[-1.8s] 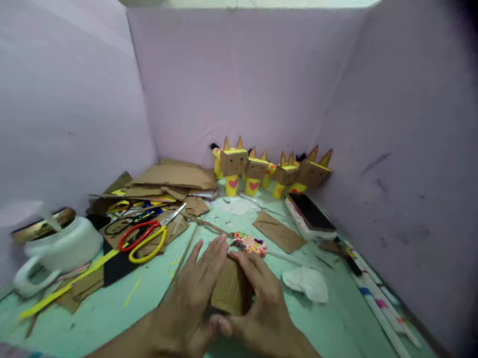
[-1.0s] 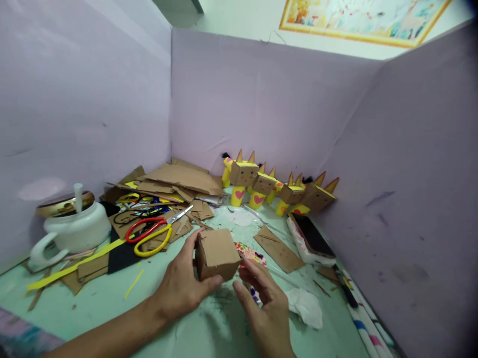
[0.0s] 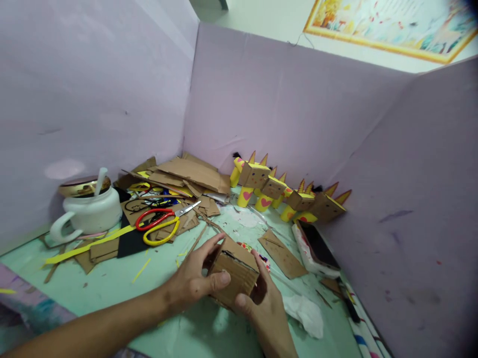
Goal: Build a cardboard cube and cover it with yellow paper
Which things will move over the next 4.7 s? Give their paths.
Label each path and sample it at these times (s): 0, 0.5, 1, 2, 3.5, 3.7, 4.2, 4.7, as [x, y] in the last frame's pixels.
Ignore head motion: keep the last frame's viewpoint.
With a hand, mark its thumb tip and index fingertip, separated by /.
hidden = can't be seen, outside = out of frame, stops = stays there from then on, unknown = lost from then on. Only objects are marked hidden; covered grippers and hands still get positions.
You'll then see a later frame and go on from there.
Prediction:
brown cardboard cube: [235, 275] [234, 278] [234, 277] [231, 271] [226, 275] [223, 276] [227, 275] [234, 273]
left hand: [229, 276]/[226, 235] [231, 278]/[228, 240] [232, 279]/[230, 240] [224, 299]/[230, 245] [219, 302]/[236, 262] [217, 303]/[231, 264] [215, 300]/[234, 262] [222, 283]/[229, 266]
right hand: [238, 293]/[247, 248] [247, 280]/[256, 249] [246, 282]/[259, 249] [238, 302]/[252, 250] [229, 306]/[246, 253] [225, 305]/[241, 254] [229, 301]/[243, 250] [251, 283]/[250, 249]

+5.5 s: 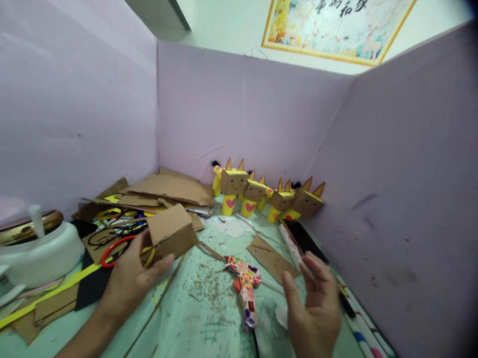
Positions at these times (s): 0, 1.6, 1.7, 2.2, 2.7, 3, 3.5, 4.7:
brown cardboard cube: [173, 234] [222, 297] [223, 295] [221, 310] [219, 305] [219, 312] [183, 254] [203, 271]
colorful patterned hot glue gun: [245, 277] [245, 277] [245, 277] [245, 277] [245, 277] [245, 277] [242, 277] [260, 294]
left hand: [173, 249]/[161, 230] [211, 294]/[218, 291] [212, 293]/[217, 301] outside/[214, 264] [209, 345]/[209, 267] [200, 347]/[211, 276] [176, 271]/[168, 230] [190, 285]/[199, 252]
right hand: [291, 271]/[310, 255] outside/[241, 258] [215, 348]/[241, 259] outside/[235, 270] outside/[314, 265] [216, 356]/[236, 275] [240, 287]/[253, 302] [245, 318]/[238, 280]

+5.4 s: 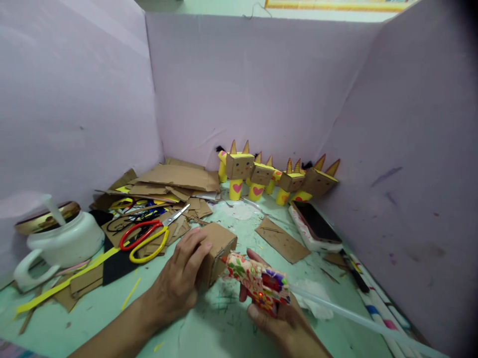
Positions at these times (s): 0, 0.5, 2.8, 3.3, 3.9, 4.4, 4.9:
brown cardboard cube: [216, 253] [216, 253] [215, 252] [214, 254] [219, 268] [229, 283] [230, 288]
colorful patterned hot glue gun: [258, 279] [258, 281] hidden [272, 253] [253, 263] [247, 252] [247, 252]
left hand: [193, 265]/[210, 243] [194, 264]/[212, 244] [192, 263]/[211, 246] [195, 262]/[202, 235] [202, 276]/[207, 243] [205, 294]/[221, 262] [210, 304]/[219, 259]
right hand: [249, 303]/[248, 254] [247, 315]/[245, 256] unknown

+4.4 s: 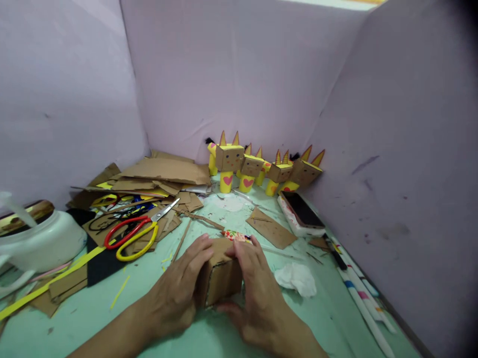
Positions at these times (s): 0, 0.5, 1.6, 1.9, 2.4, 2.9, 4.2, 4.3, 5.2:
brown cardboard cube: [221, 272] [222, 278] [223, 287] [223, 287] [224, 290] stops
left hand: [198, 285]/[213, 253] [203, 294]/[210, 250] [201, 308]/[216, 266] [199, 310]/[215, 267] stops
right hand: [224, 297]/[232, 245] [218, 302]/[235, 248] [220, 321]/[235, 261] [220, 324]/[235, 260] [222, 328]/[237, 260] [222, 327]/[236, 261] [224, 329]/[236, 263] stops

